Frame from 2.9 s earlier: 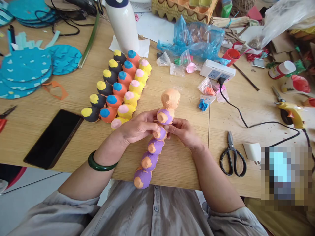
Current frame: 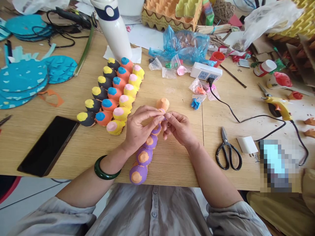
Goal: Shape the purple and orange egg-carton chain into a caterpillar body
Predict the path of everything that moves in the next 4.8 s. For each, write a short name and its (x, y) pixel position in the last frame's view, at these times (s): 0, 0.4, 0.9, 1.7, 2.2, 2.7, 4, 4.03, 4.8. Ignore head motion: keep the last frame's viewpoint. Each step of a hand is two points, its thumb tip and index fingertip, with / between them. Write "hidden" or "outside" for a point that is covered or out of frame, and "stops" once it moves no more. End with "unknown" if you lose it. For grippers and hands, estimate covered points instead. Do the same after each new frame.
purple clay lump: (165, 117) (164, 116) (165, 117) (164, 116) (174, 118) hidden hidden hidden hidden
left hand: (164, 116)/(165, 115) (163, 116)/(167, 113) (165, 119)/(166, 110) (163, 115)/(164, 117) (151, 103)/(153, 108) (151, 102)/(151, 103) (152, 96)/(150, 101) (152, 96)/(150, 101) (145, 101)/(150, 104)
right hand: (166, 112)/(163, 122) (165, 113)/(163, 121) (166, 113)/(163, 121) (164, 114)/(162, 121) (171, 109)/(169, 111) (172, 108)/(172, 111) (172, 105)/(173, 107) (172, 105)/(173, 107) (180, 106)/(179, 107)

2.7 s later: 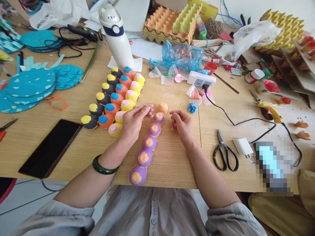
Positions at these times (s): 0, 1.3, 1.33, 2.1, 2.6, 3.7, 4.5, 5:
small purple clay strip: (151, 108) (150, 108) (150, 107) (148, 108) (152, 112) (156, 116) hidden hidden
left hand: (150, 105)/(150, 106) (151, 101)/(150, 105) (151, 100)/(150, 105) (145, 105)/(150, 107) (148, 110)/(155, 112) (157, 113)/(163, 118) (154, 115)/(159, 119) (150, 108)/(153, 115)
right hand: (170, 111)/(170, 114) (170, 108)/(172, 110) (170, 109)/(172, 111) (178, 109)/(177, 111) (179, 110)/(176, 111) (187, 106)/(186, 107) (187, 101)/(187, 106) (186, 102)/(186, 106)

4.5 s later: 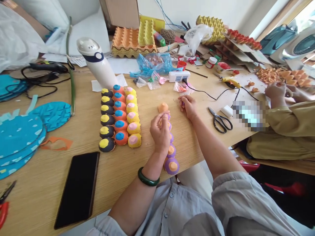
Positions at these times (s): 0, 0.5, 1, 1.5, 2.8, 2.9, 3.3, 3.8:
small purple clay strip: hidden hidden hidden (156, 116) (159, 117) (160, 117) (161, 117) (164, 113)
left hand: (165, 113)/(170, 114) (162, 108)/(166, 113) (157, 109)/(160, 112) (154, 112)/(158, 114) (159, 116)/(158, 116) (162, 116)/(159, 116) (163, 115)/(161, 116) (163, 111)/(165, 113)
right hand: (178, 96)/(179, 100) (177, 97)/(179, 100) (177, 98)/(178, 101) (179, 97)/(179, 101) (171, 112)/(169, 115) (170, 113)/(168, 115) (173, 114)/(168, 115) (175, 110)/(170, 111)

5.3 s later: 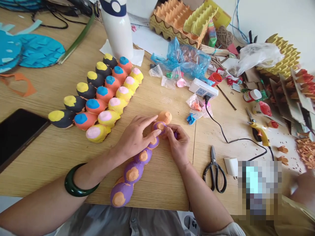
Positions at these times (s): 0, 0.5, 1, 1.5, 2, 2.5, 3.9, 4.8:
purple and orange egg-carton chain: (146, 153) (140, 153) (139, 154) (140, 159) stops
small purple clay strip: (163, 127) (166, 129) (165, 131) (164, 132) (164, 132) (162, 131) (157, 136) (152, 140)
left hand: (160, 129)/(160, 117) (157, 122)/(158, 117) (162, 123)/(166, 120) (163, 125)/(165, 123) (159, 120)/(162, 120) (158, 120)/(158, 122) (164, 128)/(158, 127) (154, 126)/(149, 125)
right hand: (165, 126)/(164, 128) (166, 130)/(165, 130) (166, 132)/(165, 131) (166, 133)/(164, 132) (164, 132)/(162, 132) (163, 132)/(161, 133) (156, 137)/(154, 137) (150, 145)/(148, 144)

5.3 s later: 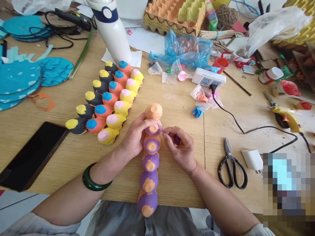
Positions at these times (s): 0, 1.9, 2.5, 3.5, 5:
purple and orange egg-carton chain: (151, 156) (151, 156) (149, 159) (148, 160) (147, 161)
purple clay lump: (177, 139) (182, 132) hidden hidden hidden
left hand: (161, 119)/(154, 121) (153, 120)/(150, 121) (161, 117)/(159, 117) (164, 128)/(169, 118) (164, 126)/(170, 113)
right hand: (164, 134)/(160, 133) (180, 124)/(180, 113) (164, 127)/(167, 135) (161, 130)/(166, 138) (162, 132)/(166, 139)

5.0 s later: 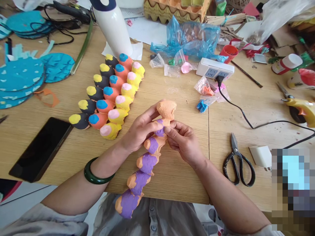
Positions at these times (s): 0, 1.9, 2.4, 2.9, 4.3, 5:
purple and orange egg-carton chain: (149, 156) (152, 155) (154, 153) (155, 152) (158, 153) (152, 151)
left hand: (166, 120)/(172, 107) (165, 132)/(170, 97) (163, 130)/(167, 98) (169, 130)/(171, 100) (170, 132)/(161, 90) (156, 111)/(156, 109)
right hand: (163, 126)/(169, 134) (169, 123)/(174, 131) (169, 122)/(175, 130) (171, 121)/(179, 130) (174, 117)/(172, 118) (180, 123)/(178, 114)

